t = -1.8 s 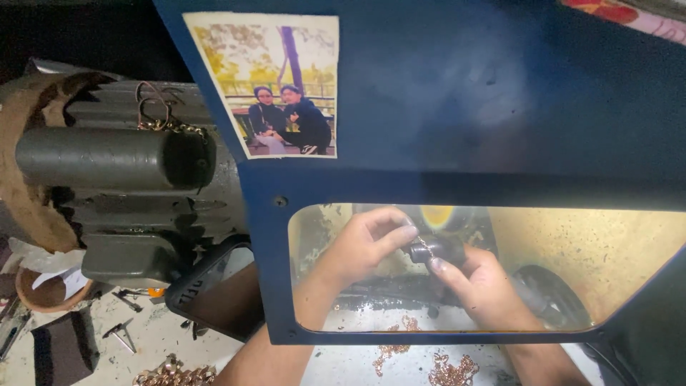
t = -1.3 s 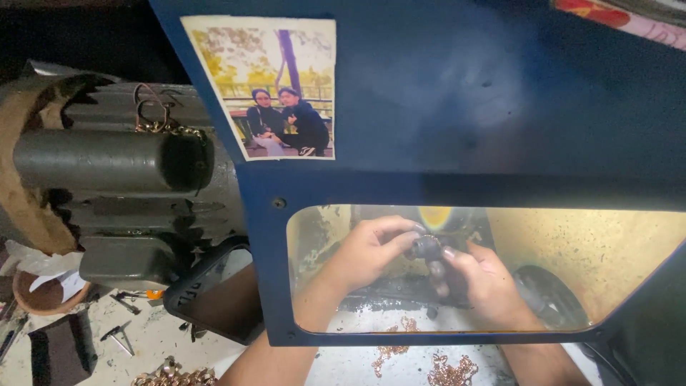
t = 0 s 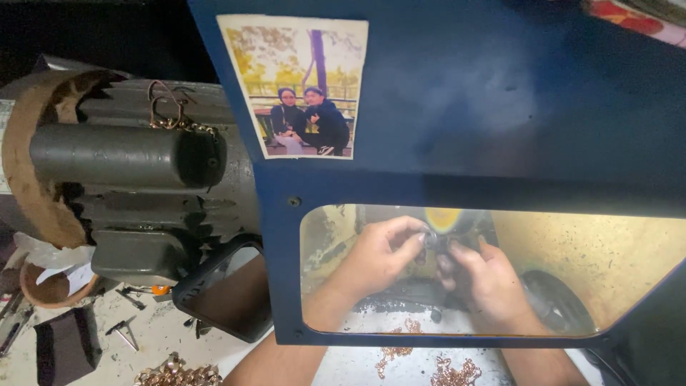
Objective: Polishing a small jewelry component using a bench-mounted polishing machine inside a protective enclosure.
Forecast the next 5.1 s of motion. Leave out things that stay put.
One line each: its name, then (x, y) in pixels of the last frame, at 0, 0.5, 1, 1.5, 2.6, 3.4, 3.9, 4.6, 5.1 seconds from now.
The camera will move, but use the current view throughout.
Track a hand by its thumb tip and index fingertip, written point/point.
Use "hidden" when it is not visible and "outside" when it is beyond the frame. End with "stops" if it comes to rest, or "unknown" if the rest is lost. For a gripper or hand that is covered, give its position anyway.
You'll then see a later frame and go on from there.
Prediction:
dark cylindrical holder: (448, 242) (444, 247) (443, 259) (450, 238) (445, 251) (449, 250) (450, 247) (453, 238) (455, 250)
thin rose-gold chain: (438, 237) (440, 242) (431, 251) (432, 236) (432, 256) (435, 248) (432, 244) (434, 232) (440, 245)
left hand: (422, 236)/(433, 238) (420, 238)/(428, 240) (420, 232)/(424, 230) (421, 239)/(430, 237) (431, 263)/(437, 254) (432, 247)/(436, 243) (434, 233)/(432, 225) (431, 230)/(430, 227) (437, 246)/(434, 232)
right hand: (449, 243)/(438, 245) (446, 252)/(442, 272) (432, 273)/(425, 264) (436, 236)/(442, 255) (434, 259)/(428, 265) (418, 250)/(426, 253) (425, 246)/(428, 258) (437, 233)/(444, 246) (436, 248)/(441, 270)

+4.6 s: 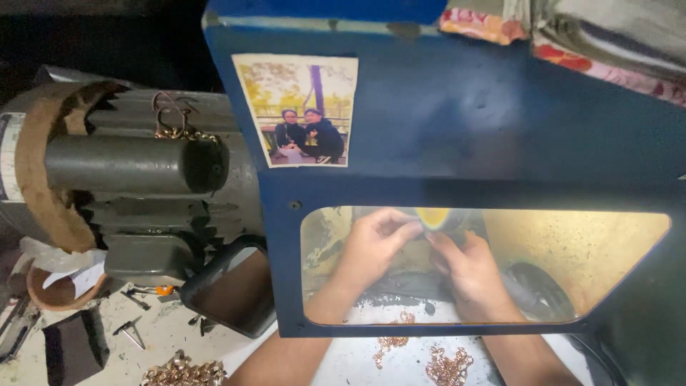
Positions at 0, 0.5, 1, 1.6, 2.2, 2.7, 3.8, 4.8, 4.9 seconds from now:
dark cylindrical holder: (444, 235) (446, 246) (439, 251) (437, 244) (438, 238) (437, 237) (435, 241) (441, 242) (441, 242)
thin rose-gold chain: (426, 229) (432, 242) (426, 249) (425, 242) (428, 236) (424, 234) (428, 245) (423, 242) (422, 242)
left hand: (422, 227)/(422, 225) (428, 243)/(425, 230) (421, 246)/(426, 241) (419, 238)/(420, 234) (424, 221)/(419, 221) (420, 228)/(417, 227) (429, 257)/(418, 236) (421, 251)/(426, 247) (428, 252)/(429, 247)
right hand: (429, 231)/(436, 242) (428, 245)/(433, 265) (420, 249)/(420, 260) (419, 246)/(423, 266) (434, 238)/(437, 254) (426, 229)/(445, 259) (431, 244)/(438, 269) (432, 238)/(430, 241) (429, 239)/(429, 242)

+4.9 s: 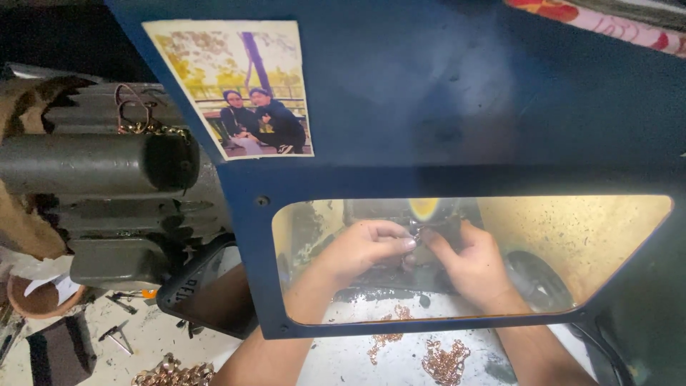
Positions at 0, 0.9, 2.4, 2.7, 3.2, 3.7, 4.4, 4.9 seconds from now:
left hand: (420, 244)/(422, 238) (404, 226)/(407, 222) (417, 230)/(413, 223) (418, 220)/(411, 210) (413, 221)/(404, 210) (411, 244)/(421, 229) (408, 233)/(405, 224) (411, 220)/(403, 209)
right hand: (421, 231)/(422, 234) (421, 235)/(442, 253) (404, 240)/(404, 247) (422, 222)/(410, 230) (419, 220)/(407, 227) (414, 246)/(411, 248) (406, 241)/(404, 259) (426, 224)/(417, 233)

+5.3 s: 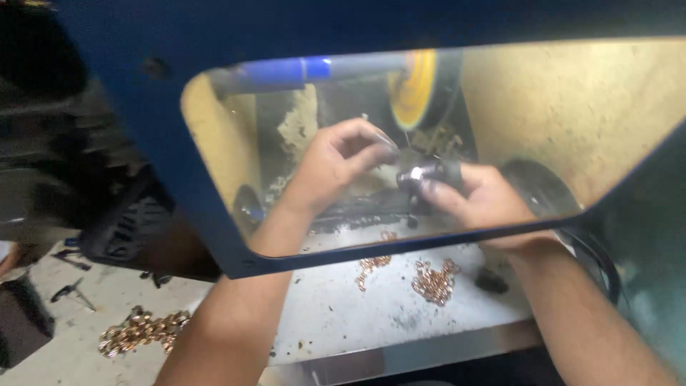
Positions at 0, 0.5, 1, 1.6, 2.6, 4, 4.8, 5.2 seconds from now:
dark cylindrical holder: (429, 176) (430, 253) (438, 205) (454, 192) (469, 182) (454, 133) stops
thin rose-gold chain: (416, 175) (430, 270) hidden hidden hidden hidden hidden hidden
thin rose-gold chain: hidden hidden hidden (422, 223) (443, 209) (412, 158) (413, 163) (420, 166)
left hand: (396, 151)/(392, 147) (401, 154)/(395, 164) (408, 164)/(405, 168) (402, 236)/(419, 212) (410, 242)/(416, 239) (390, 151)/(392, 154) (401, 157)/(395, 164) (410, 159)/(412, 160)
right hand: (416, 187)/(407, 187) (418, 281)/(436, 271) (416, 234)/(412, 203) (437, 219)/(431, 187) (479, 229)/(448, 172) (433, 167)/(416, 137) (427, 171)/(419, 141) (427, 170)/(421, 139)

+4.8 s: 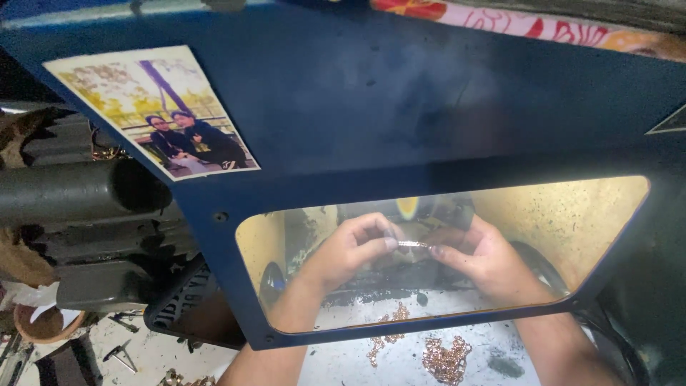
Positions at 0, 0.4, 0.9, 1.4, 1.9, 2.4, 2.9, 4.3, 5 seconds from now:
dark cylindrical holder: (452, 218) (452, 216) (453, 214) (456, 213) (454, 218) (455, 215) (437, 231) (451, 213) (455, 213)
left hand: (400, 241)/(397, 247) (408, 243)/(412, 242) (407, 246)/(410, 239) (399, 241)/(396, 234) (415, 253)/(414, 238) (409, 239)/(409, 232) (407, 239)/(408, 228) (403, 244)/(400, 219) (405, 242)/(401, 217)
right hand: (428, 251)/(421, 223) (427, 250)/(422, 222) (432, 249)/(427, 215) (437, 249)/(430, 217) (430, 251)/(424, 220) (426, 249)/(425, 215) (420, 247)/(416, 232) (406, 248)/(419, 214) (414, 250)/(429, 215)

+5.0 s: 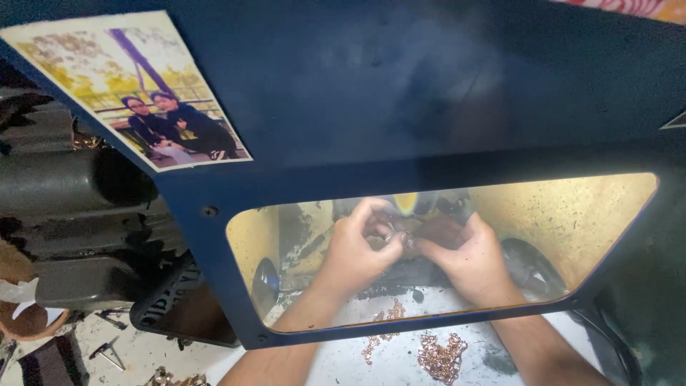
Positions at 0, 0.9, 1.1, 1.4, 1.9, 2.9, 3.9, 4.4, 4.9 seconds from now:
dark cylindrical holder: (452, 209) (453, 206) (452, 207) (452, 207) (431, 226) (424, 235) (423, 234) (435, 222) (439, 218)
left hand: (402, 239)/(398, 214) (402, 236)/(390, 213) (402, 241)/(394, 215) (411, 243)/(410, 228) (406, 230)/(404, 224) (407, 229)/(405, 221) (394, 224)/(394, 225) (396, 226)/(399, 226) (398, 225)/(404, 225)
right hand: (410, 247)/(426, 211) (416, 243)/(425, 208) (419, 246)/(429, 210) (421, 237)/(426, 204) (394, 239)/(411, 226) (400, 238)/(406, 247) (415, 244)/(402, 232) (413, 244)/(416, 214) (413, 247)/(422, 212)

